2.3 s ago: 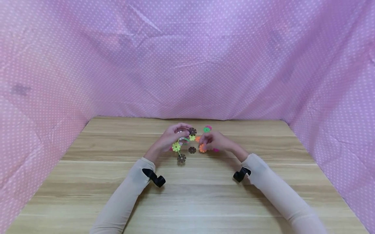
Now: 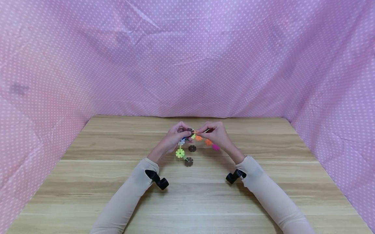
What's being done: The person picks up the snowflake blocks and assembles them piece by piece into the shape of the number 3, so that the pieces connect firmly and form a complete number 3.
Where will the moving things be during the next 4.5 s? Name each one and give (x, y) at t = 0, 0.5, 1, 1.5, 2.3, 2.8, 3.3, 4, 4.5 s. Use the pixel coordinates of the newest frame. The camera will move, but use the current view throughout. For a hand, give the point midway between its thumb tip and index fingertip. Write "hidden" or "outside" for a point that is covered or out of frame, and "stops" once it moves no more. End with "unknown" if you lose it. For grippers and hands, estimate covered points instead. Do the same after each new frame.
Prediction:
pink snowflake block: (216, 148) (216, 148) (216, 148) (216, 148) (216, 147) (215, 149) (208, 138) (199, 130) (197, 129)
right hand: (196, 134) (196, 134) (196, 137) (209, 143) (214, 149) (213, 150) (206, 139) (199, 129) (198, 128)

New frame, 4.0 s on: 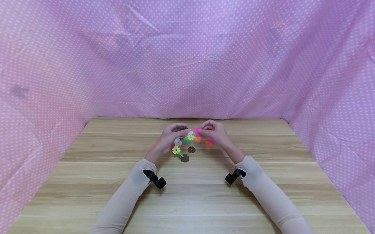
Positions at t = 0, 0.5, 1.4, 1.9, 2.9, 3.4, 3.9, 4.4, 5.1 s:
multicolored snowflake block chain: (178, 142) (178, 142) (178, 143) (181, 143) (179, 145) (180, 147) (180, 148) stops
pink snowflake block: (198, 131) (196, 130) (196, 131) (197, 129) (192, 129) (191, 129) stops
pink snowflake block: (211, 140) (211, 140) (211, 140) (211, 140) (211, 140) (211, 140) (211, 140) (213, 143) (199, 131)
right hand: (199, 130) (197, 129) (196, 130) (197, 129) (201, 135) (209, 139) (210, 142) (212, 144) (199, 132)

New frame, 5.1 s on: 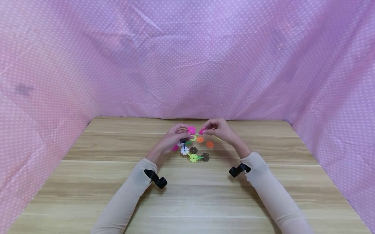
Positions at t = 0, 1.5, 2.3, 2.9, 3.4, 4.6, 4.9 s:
pink snowflake block: (202, 132) (197, 132) (196, 132) (197, 133) (196, 133) stops
right hand: (201, 132) (196, 133) (195, 133) (196, 134) (195, 134) (208, 142) (207, 145)

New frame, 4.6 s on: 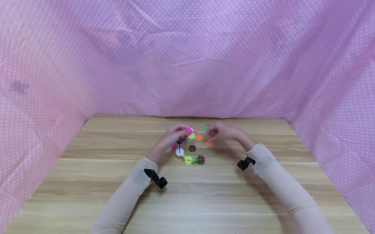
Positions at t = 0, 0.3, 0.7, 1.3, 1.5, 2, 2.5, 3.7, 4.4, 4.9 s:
orange snowflake block: (209, 142) (208, 143) (208, 145) (205, 135) (203, 131) (199, 130) (198, 129) (198, 129) (197, 131) (197, 133)
right hand: (207, 140) (206, 144) (207, 146) (203, 134) (202, 130) (200, 128) (198, 128) (198, 128) (198, 129) (199, 131)

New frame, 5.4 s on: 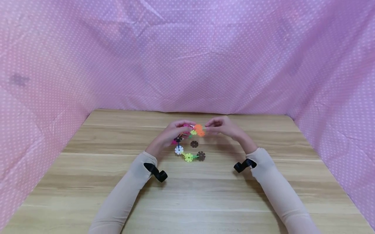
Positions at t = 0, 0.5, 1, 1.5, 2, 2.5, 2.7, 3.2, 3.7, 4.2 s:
yellow snowflake block: hidden (221, 131) (220, 132) (221, 134) (215, 134) (204, 126) (203, 126) (201, 127) (200, 127) (198, 129)
right hand: (206, 129) (219, 129) (219, 133) (220, 136) (214, 133) (204, 125) (203, 125) (201, 126) (199, 127) (198, 129)

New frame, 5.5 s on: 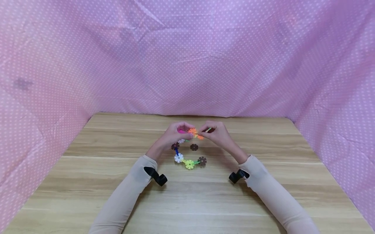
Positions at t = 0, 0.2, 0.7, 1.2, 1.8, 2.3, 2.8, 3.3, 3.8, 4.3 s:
brown snowflake block: (194, 147) (194, 147) (194, 147) (194, 147) (194, 148) (201, 148) (203, 131) (201, 128) stops
right hand: (197, 134) (195, 134) (199, 135) (197, 146) (191, 149) (199, 149) (202, 130) stops

